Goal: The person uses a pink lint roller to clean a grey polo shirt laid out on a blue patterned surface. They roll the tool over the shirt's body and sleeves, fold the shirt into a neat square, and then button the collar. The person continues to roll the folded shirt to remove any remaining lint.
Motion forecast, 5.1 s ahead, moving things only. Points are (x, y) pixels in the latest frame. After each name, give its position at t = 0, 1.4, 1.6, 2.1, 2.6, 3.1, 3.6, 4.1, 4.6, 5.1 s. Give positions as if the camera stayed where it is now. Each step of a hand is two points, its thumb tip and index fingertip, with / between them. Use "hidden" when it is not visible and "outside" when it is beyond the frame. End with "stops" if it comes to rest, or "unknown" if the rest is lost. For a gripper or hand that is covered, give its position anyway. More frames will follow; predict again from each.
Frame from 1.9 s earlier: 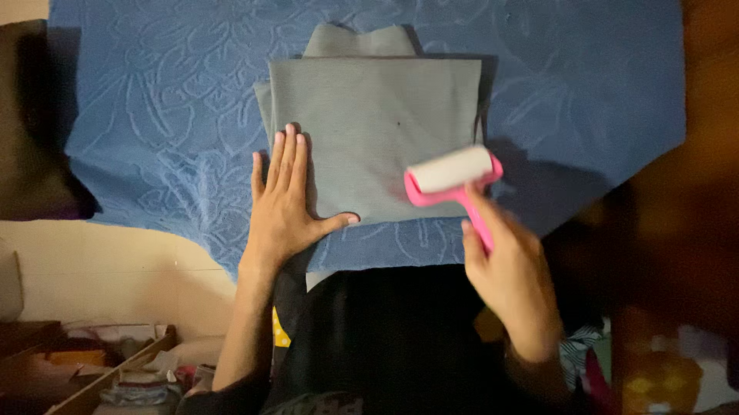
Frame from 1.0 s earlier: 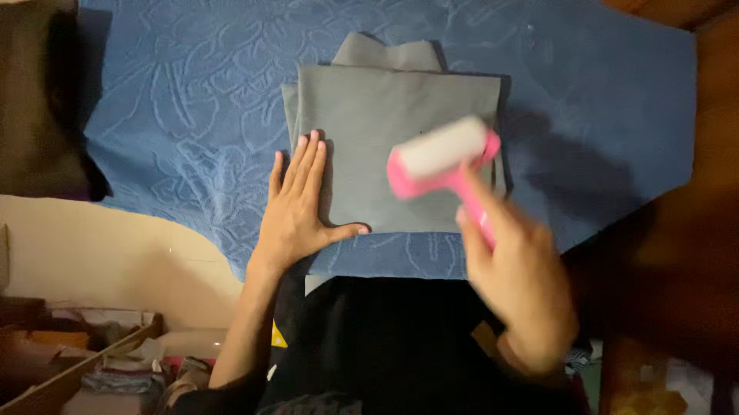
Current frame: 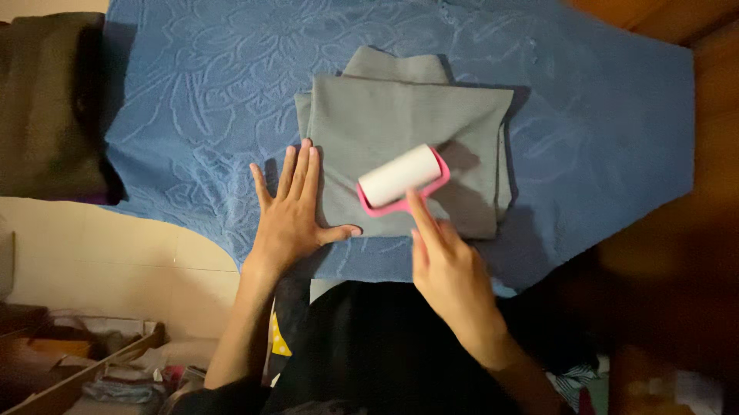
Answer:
pink lint roller: (409, 191) (341, 143) (319, 108) (429, 229) (436, 103) (474, 202) (463, 154) (457, 97) (496, 202) (415, 70)
left hand: (360, 238)/(308, 149) (357, 241)/(300, 160) (358, 245)/(299, 164) (355, 242)/(295, 160) (356, 239)/(294, 161) (376, 224)/(350, 132) (366, 191)/(323, 104) (395, 178)/(367, 99) (388, 134)/(356, 62) (388, 138)/(335, 51)
right hand: (414, 236)/(415, 189) (357, 193)/(345, 139) (328, 156)/(320, 101) (446, 273)/(438, 233) (436, 139)/(446, 94) (474, 240)/(485, 202) (462, 193)/(478, 148) (457, 134)/(474, 85) (502, 239)/(513, 199) (405, 111)/(426, 55)

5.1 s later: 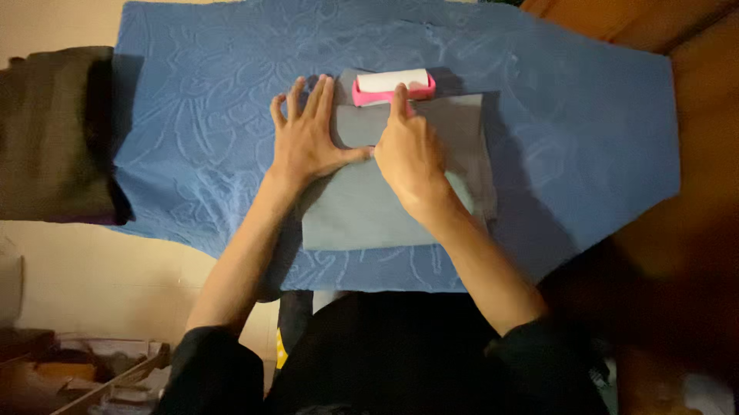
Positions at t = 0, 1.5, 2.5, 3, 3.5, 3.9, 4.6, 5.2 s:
pink lint roller: (395, 95) (353, 63) (435, 191) (464, 127) (439, 231) (415, 128) (446, 187) (457, 212)
left hand: (374, 157)/(324, 81) (374, 164)/(298, 83) (387, 225)/(370, 168) (334, 210)/(314, 167) (365, 226)/(338, 180) (355, 226)/(333, 184) (357, 173)/(340, 123) (312, 123)/(308, 101)
right hand: (388, 131)/(404, 81) (356, 89)/(360, 47) (447, 226)/(447, 185) (465, 164)/(479, 124) (442, 271)/(447, 232) (414, 163)/(426, 120) (445, 222)/(455, 181) (468, 247)/(472, 205)

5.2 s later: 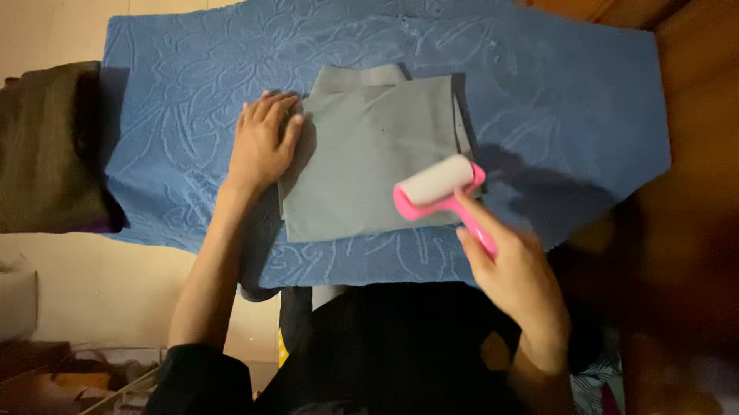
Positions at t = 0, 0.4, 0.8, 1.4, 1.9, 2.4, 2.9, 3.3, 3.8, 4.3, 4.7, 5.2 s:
pink lint roller: (445, 197) (424, 134) (492, 137) (521, 131) stops
left hand: (300, 118)/(294, 96) (269, 100)/(275, 94) (279, 188)/(251, 185) (285, 194)/(276, 205) (351, 173)/(324, 126) (350, 181)/(336, 139) (348, 172)/(328, 129) (358, 111)/(341, 70) (333, 95)/(318, 71) (350, 108)/(334, 88) (340, 109)/(330, 96) (332, 118)/(330, 95)
right hand: (459, 232)/(460, 190) (434, 168)/(437, 122) (491, 171)/(502, 131) (378, 197)/(384, 148) (369, 182)/(374, 129) (374, 184)/(371, 132) (377, 183)/(384, 128) (371, 134)/(367, 89) (383, 117)/(398, 72) (376, 180)/(373, 130) (422, 163)/(439, 118) (431, 164)/(459, 145)

